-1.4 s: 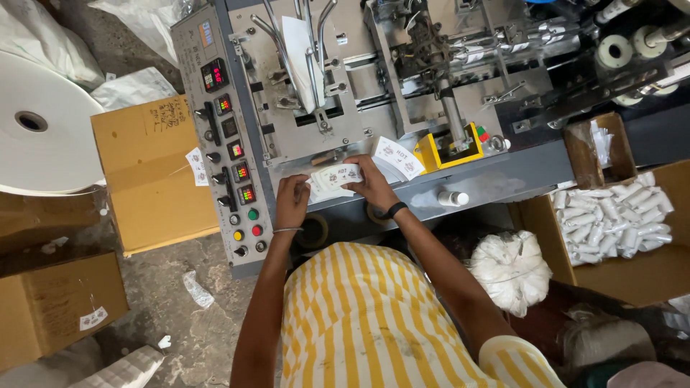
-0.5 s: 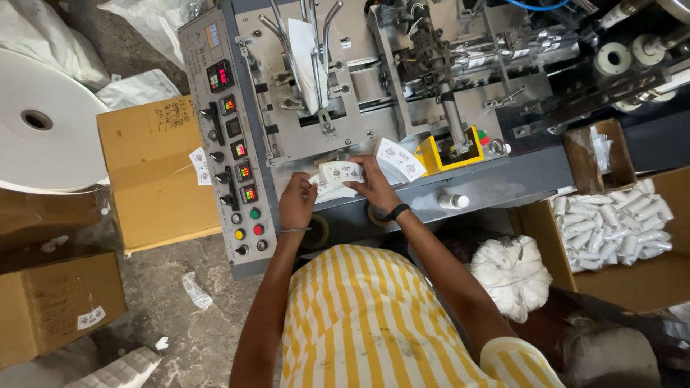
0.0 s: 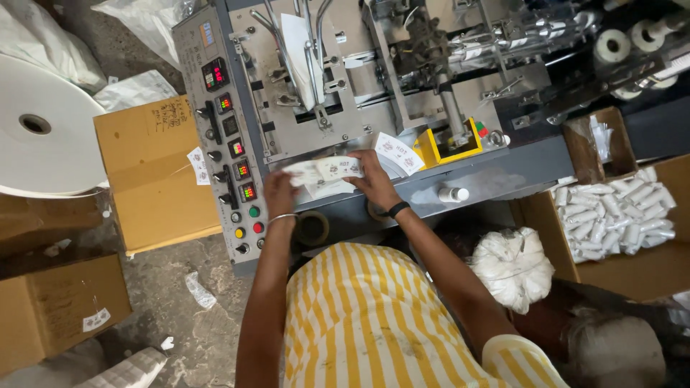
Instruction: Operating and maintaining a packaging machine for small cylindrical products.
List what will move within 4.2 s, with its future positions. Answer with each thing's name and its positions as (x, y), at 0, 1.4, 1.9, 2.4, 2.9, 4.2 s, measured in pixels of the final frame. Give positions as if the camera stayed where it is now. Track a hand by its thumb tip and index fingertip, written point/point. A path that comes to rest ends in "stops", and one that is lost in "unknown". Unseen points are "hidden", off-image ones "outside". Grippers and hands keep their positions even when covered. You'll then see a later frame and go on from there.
stack of printed paper cup blanks: (327, 175) (326, 176) (337, 176) (343, 171) (357, 158) (339, 173)
small bundle of cup blanks: hidden hidden hidden (393, 151) (331, 168) hidden
left hand: (289, 175)/(288, 175) (323, 175)/(320, 167) (329, 190)/(329, 174) (331, 185)/(330, 161) (303, 139)/(329, 148) (336, 178)/(336, 156)
right hand: (346, 181)/(350, 156) (335, 187)/(341, 180) (344, 175)/(343, 156) (400, 166)/(405, 149) (343, 199)/(330, 167) (397, 164)/(402, 146)

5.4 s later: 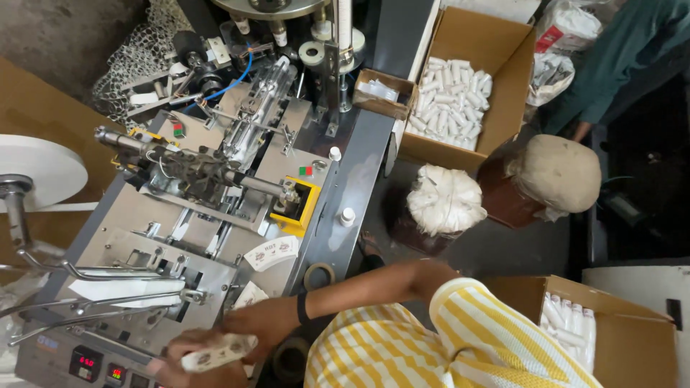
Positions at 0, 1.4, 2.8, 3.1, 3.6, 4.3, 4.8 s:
stack of printed paper cup blanks: (250, 296) (250, 296) (248, 309) (245, 315) (248, 295) (237, 332) (246, 315)
small bundle of cup blanks: hidden hidden (261, 258) (245, 255) (214, 353) hidden hidden
left hand: (179, 352)/(209, 343) (184, 328)/(202, 309) (250, 329)/(234, 315) (248, 322)/(219, 311) (153, 370)/(201, 343) (189, 344)/(203, 333) (252, 326)/(239, 313)
right hand: (248, 360)/(236, 338) (247, 347)/(212, 334) (278, 255)/(268, 244) (265, 270)/(253, 253) (244, 367)/(224, 332) (250, 323)/(222, 308) (287, 264)/(276, 251)

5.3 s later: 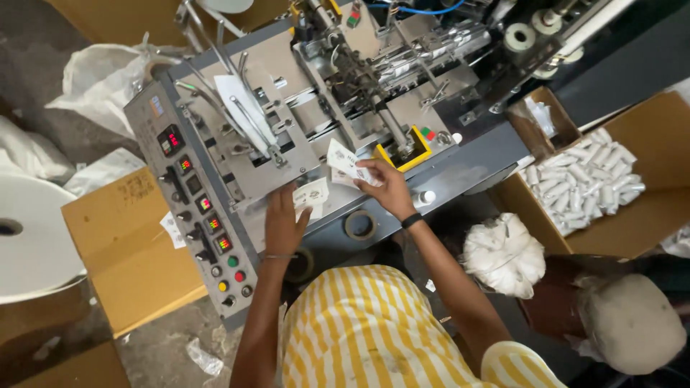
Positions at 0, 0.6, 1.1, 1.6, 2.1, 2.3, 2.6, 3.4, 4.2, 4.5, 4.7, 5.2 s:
stack of printed paper cup blanks: (310, 197) (309, 186) (309, 186) (309, 186) (309, 186) (305, 178) (319, 216) (290, 209) (249, 218) (232, 214) (229, 205) (221, 184)
small bundle of cup blanks: (349, 163) (303, 211) (294, 206) (296, 215) (290, 202) hidden hidden hidden hidden hidden hidden hidden
left hand: (309, 209)/(295, 183) (264, 186)/(302, 200) (241, 192)/(287, 197) (250, 193)/(300, 210) (255, 189)/(280, 191) (298, 206)/(284, 195) (323, 239)/(315, 242) (306, 234)/(288, 199) (307, 226)/(263, 200) (301, 226)/(265, 201) (299, 225)/(268, 204) (289, 222)/(275, 208)
right hand: (356, 187)/(357, 168) (304, 235)/(309, 197) (305, 237)/(301, 191) (298, 238)/(300, 203) (307, 217)/(299, 185) (310, 210)/(307, 176) (302, 222)/(301, 199) (319, 223)/(307, 184) (268, 191)/(258, 160) (259, 220)/(252, 199) (259, 220)/(258, 203) (259, 218)/(262, 202)

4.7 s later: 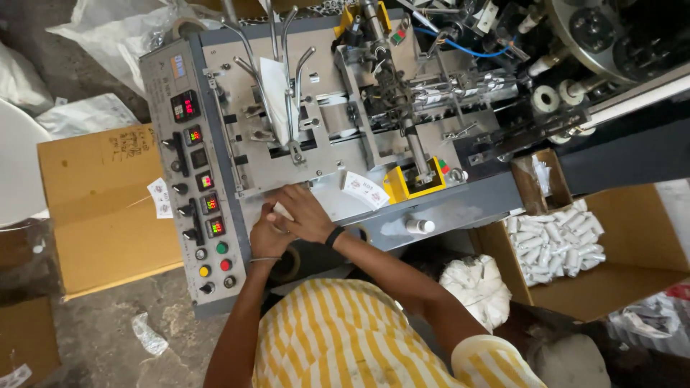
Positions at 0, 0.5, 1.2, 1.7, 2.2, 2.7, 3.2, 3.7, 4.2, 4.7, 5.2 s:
stack of printed paper cup blanks: (282, 214) (277, 202) (276, 210) (312, 217) (305, 219) (294, 214) (289, 224) (303, 230) (296, 232) (301, 218) (265, 25)
left hand: (301, 227)/(274, 199) (290, 222)/(278, 204) (282, 216)/(274, 202) (306, 236)/(296, 202) (306, 235)/(295, 197) (309, 228)/(286, 196) (303, 236)/(280, 203) (298, 243)/(291, 211) (295, 244)/(281, 212) (286, 242)/(272, 196) (269, 241)/(250, 226)
right hand: (270, 218)/(270, 199) (269, 215)/(275, 199) (271, 228)/(272, 199) (327, 234)/(315, 201) (311, 243)/(308, 205) (304, 246)/(305, 198) (292, 255)/(288, 198) (323, 237)/(316, 209) (313, 238)/(303, 208) (321, 229)/(326, 188) (292, 80)/(281, 38)

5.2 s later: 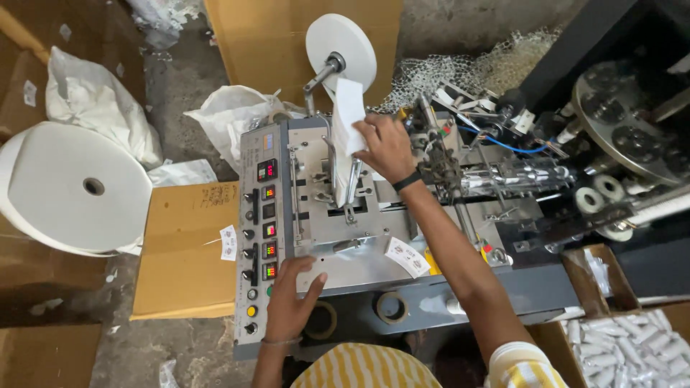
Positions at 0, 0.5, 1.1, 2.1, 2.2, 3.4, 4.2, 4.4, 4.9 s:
stack of printed paper cup blanks: (347, 116) (343, 150) stops
thin stack of printed paper cup blanks: hidden hidden hidden hidden hidden (356, 258) (348, 263) (346, 265) (353, 274)
left hand: (322, 275)/(310, 260) (321, 284)/(316, 275) (336, 312)/(330, 300) (332, 326)/(322, 312) (333, 326)/(323, 312) (330, 236)/(347, 241) (350, 262)/(347, 278) (320, 246)/(336, 255) (337, 287)/(342, 274)
right hand: (359, 153)/(357, 125) (368, 194)/(370, 184) (367, 176)/(368, 174) (370, 183)/(368, 171) (381, 201)/(379, 185) (359, 287)/(357, 258) (340, 307)/(344, 286) (348, 286)/(352, 253) (411, 266)/(414, 253)

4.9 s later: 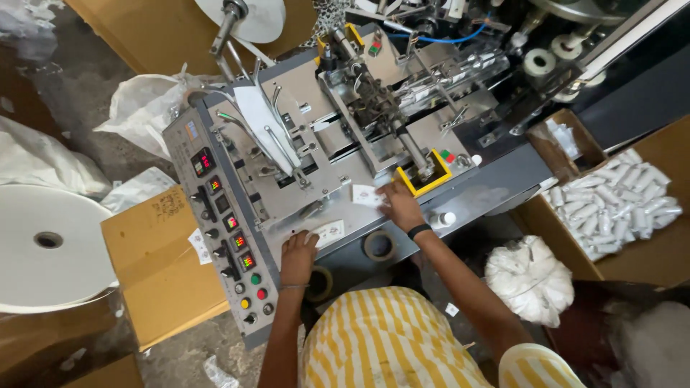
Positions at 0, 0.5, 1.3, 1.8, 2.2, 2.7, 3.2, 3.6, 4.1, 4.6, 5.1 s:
thin stack of printed paper cup blanks: (327, 234) (335, 232) (335, 232) (330, 232) (331, 231) (333, 228) (337, 224) (326, 232) (328, 229) (329, 226) (330, 222)
small bundle of cup blanks: (368, 196) (337, 203) (324, 231) hidden hidden hidden hidden hidden hidden hidden hidden
small bundle of cup blanks: hidden hidden hidden hidden (370, 195) (307, 227) (318, 223) hidden hidden hidden hidden
small bundle of cup blanks: hidden hidden hidden hidden hidden hidden hidden hidden (365, 196) (305, 231) (306, 236)
left hand: (318, 251)/(317, 237) (331, 225)/(324, 210) (313, 214)/(322, 238) (325, 248)/(322, 231) (324, 246)/(321, 230) (274, 205)/(301, 207) (303, 206)/(317, 231) (314, 229)/(311, 223) (324, 246)/(317, 219) (268, 210)/(297, 218) (290, 209)/(310, 225)
right hand: (379, 204)/(379, 191) (352, 223)/(349, 199) (320, 269)/(321, 255) (343, 229)/(344, 207) (378, 207)/(377, 194) (324, 254)/(307, 225) (319, 266)/(323, 253) (339, 234)/(329, 216) (374, 208)/(371, 195) (319, 256)/(312, 225) (318, 262)/(309, 234)

